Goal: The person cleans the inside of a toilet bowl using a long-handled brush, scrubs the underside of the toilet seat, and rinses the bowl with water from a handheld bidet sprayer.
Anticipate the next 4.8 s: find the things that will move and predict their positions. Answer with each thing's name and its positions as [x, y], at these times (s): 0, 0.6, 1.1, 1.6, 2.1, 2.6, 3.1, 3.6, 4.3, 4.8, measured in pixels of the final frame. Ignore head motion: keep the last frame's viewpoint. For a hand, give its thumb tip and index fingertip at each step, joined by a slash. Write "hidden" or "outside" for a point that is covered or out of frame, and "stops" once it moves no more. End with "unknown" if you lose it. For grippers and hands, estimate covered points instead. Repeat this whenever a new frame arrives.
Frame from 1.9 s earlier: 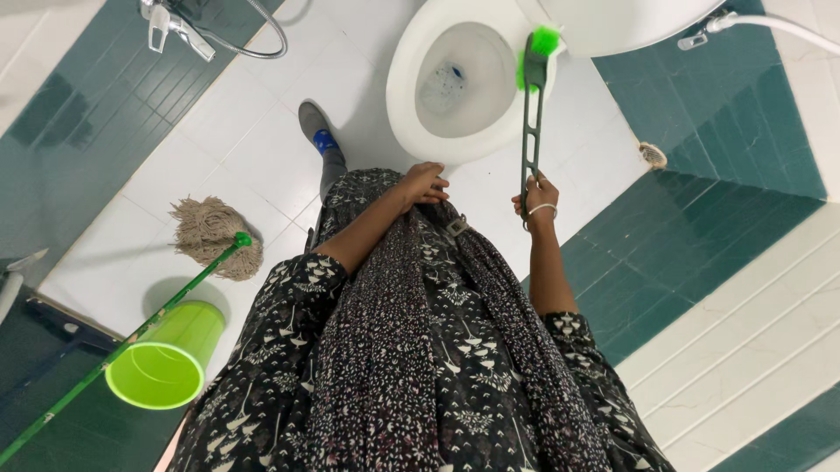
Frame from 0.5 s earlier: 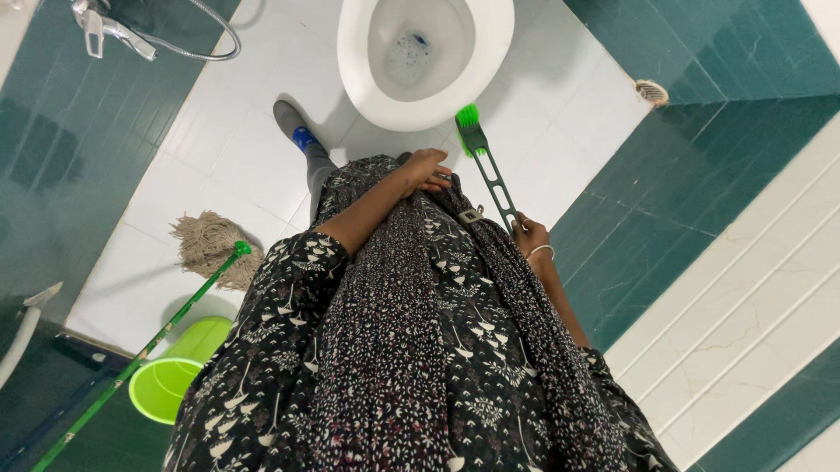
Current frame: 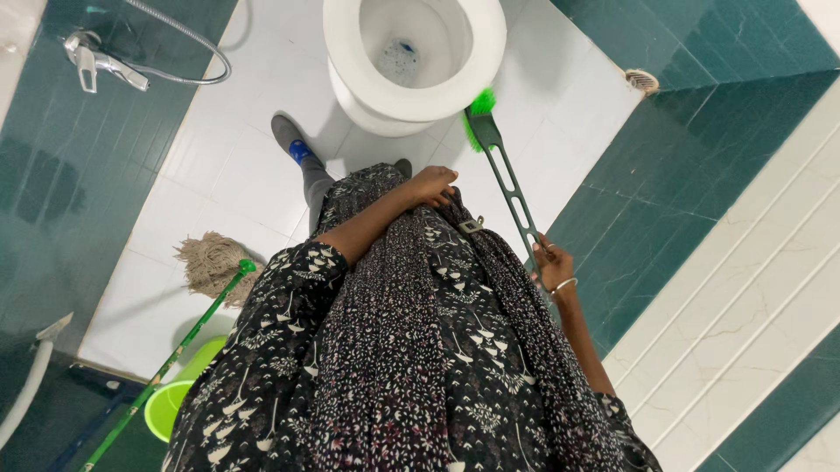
green long-handled toilet brush: [508, 184] [569, 94] [551, 84] [597, 17] outside outside outside outside outside outside
white toilet seat: [415, 39] outside outside stops
left hand: [455, 172]/[452, 173] [452, 164]/[450, 165] [448, 142]/[447, 144] [449, 110]/[451, 110] [461, 107]/[464, 101] [497, 116]/[497, 106] [553, 109]/[541, 79] [551, 107]/[538, 81] [546, 120]/[536, 94] [544, 121]/[531, 94]
right hand: [535, 246]/[538, 237] [558, 175]/[563, 165] [548, 156]/[541, 159] [547, 107]/[545, 112] [468, 95]/[469, 84] [488, 106]/[511, 89] [596, 77]/[613, 54] [583, 69]/[595, 49] [569, 81]/[582, 62] [565, 86]/[572, 74]

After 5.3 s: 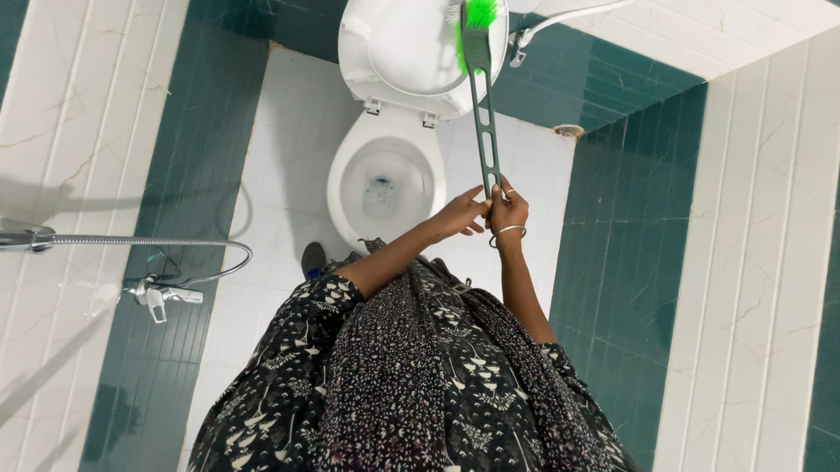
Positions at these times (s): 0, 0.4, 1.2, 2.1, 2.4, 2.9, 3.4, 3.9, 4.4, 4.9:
green long-handled toilet brush: [483, 111] [489, 130] [477, 135] [473, 104] [433, 99] [460, 94] [430, 89] [429, 89] [408, 95] [402, 101]
left hand: [491, 202]/[481, 184] [487, 216]/[475, 192] [471, 200]/[471, 198] [466, 185]/[466, 177] [445, 180]/[440, 155] [456, 180]/[455, 153] [461, 190]/[454, 167] [461, 186]/[451, 160] [461, 179]/[443, 157] [465, 183]/[444, 161]
right hand: [496, 188]/[498, 178] [488, 201]/[489, 192] [474, 193]/[468, 182] [471, 173]/[471, 162] [450, 168]/[454, 156] [459, 160]/[469, 155] [455, 169]/[467, 154] [465, 156]/[476, 136] [447, 163]/[455, 142] [439, 168]/[447, 151]

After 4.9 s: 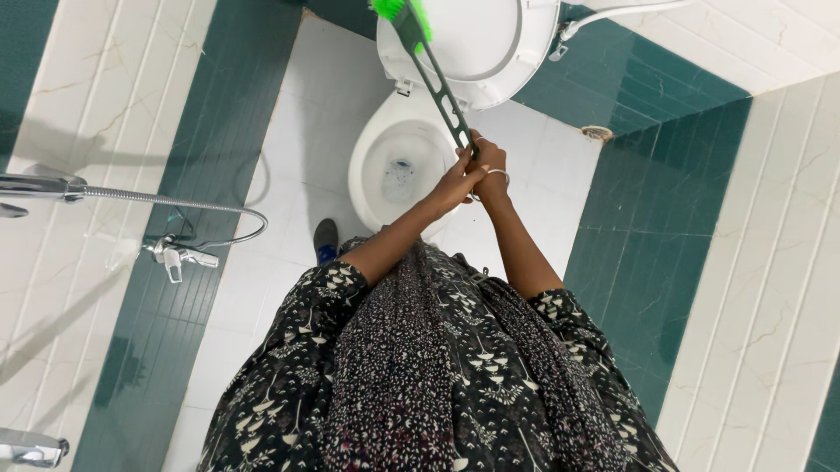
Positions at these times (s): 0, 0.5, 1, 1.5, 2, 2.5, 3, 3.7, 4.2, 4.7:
green long-handled toilet brush: [432, 76] [426, 91] [425, 77] [435, 123] [480, 148] [423, 110] [504, 105] [438, 67] [488, 83] [493, 77]
left hand: [489, 170]/[469, 144] [488, 163]/[467, 144] [491, 165]/[468, 143] [489, 175]/[479, 175] [513, 205]/[500, 191] [490, 199]/[468, 171] [514, 239]/[511, 200] [481, 188]/[469, 159] [503, 210]/[493, 179] [506, 206]/[495, 173]
right hand: [462, 151]/[473, 134] [463, 152]/[470, 133] [462, 151]/[471, 132] [470, 172]/[472, 155] [494, 192]/[496, 190] [459, 171]/[469, 156] [497, 195]/[511, 186] [448, 154]/[470, 142] [476, 167]/[491, 154] [477, 161]/[489, 147]

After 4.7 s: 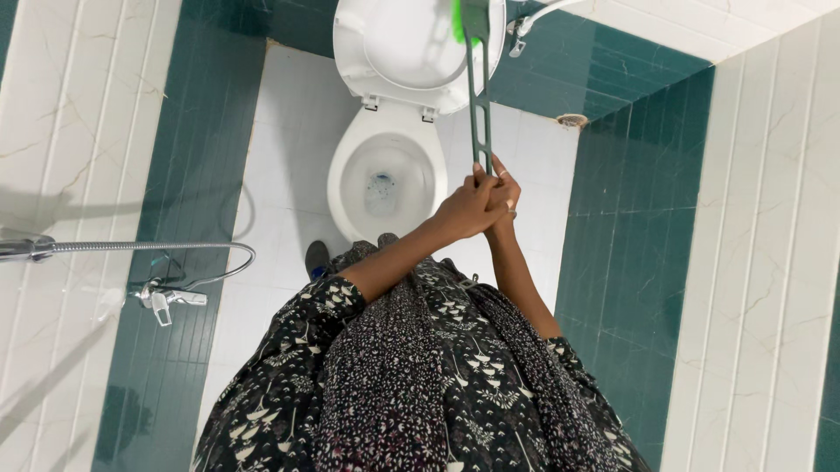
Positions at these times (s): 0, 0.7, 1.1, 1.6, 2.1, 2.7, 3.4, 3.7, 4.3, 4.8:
green long-handled toilet brush: [479, 85] [480, 91] [438, 70] [473, 78] [484, 91] [425, 76] [414, 79] [419, 81] [414, 159] [420, 168]
left hand: [506, 205]/[492, 176] [504, 205]/[489, 176] [491, 185]/[477, 160] [492, 194]/[479, 172] [501, 206]/[490, 180] [479, 178]/[465, 156] [473, 173]/[455, 154] [474, 174]/[454, 150] [470, 214]/[457, 212] [467, 217]/[457, 231]
right hand: [473, 166]/[483, 151] [470, 169]/[483, 155] [453, 156]/[467, 138] [464, 159]/[478, 145] [471, 169]/[481, 156] [449, 161]/[465, 127] [462, 154]/[462, 107] [461, 159]/[464, 113] [461, 204]/[449, 178] [452, 221]/[449, 189]

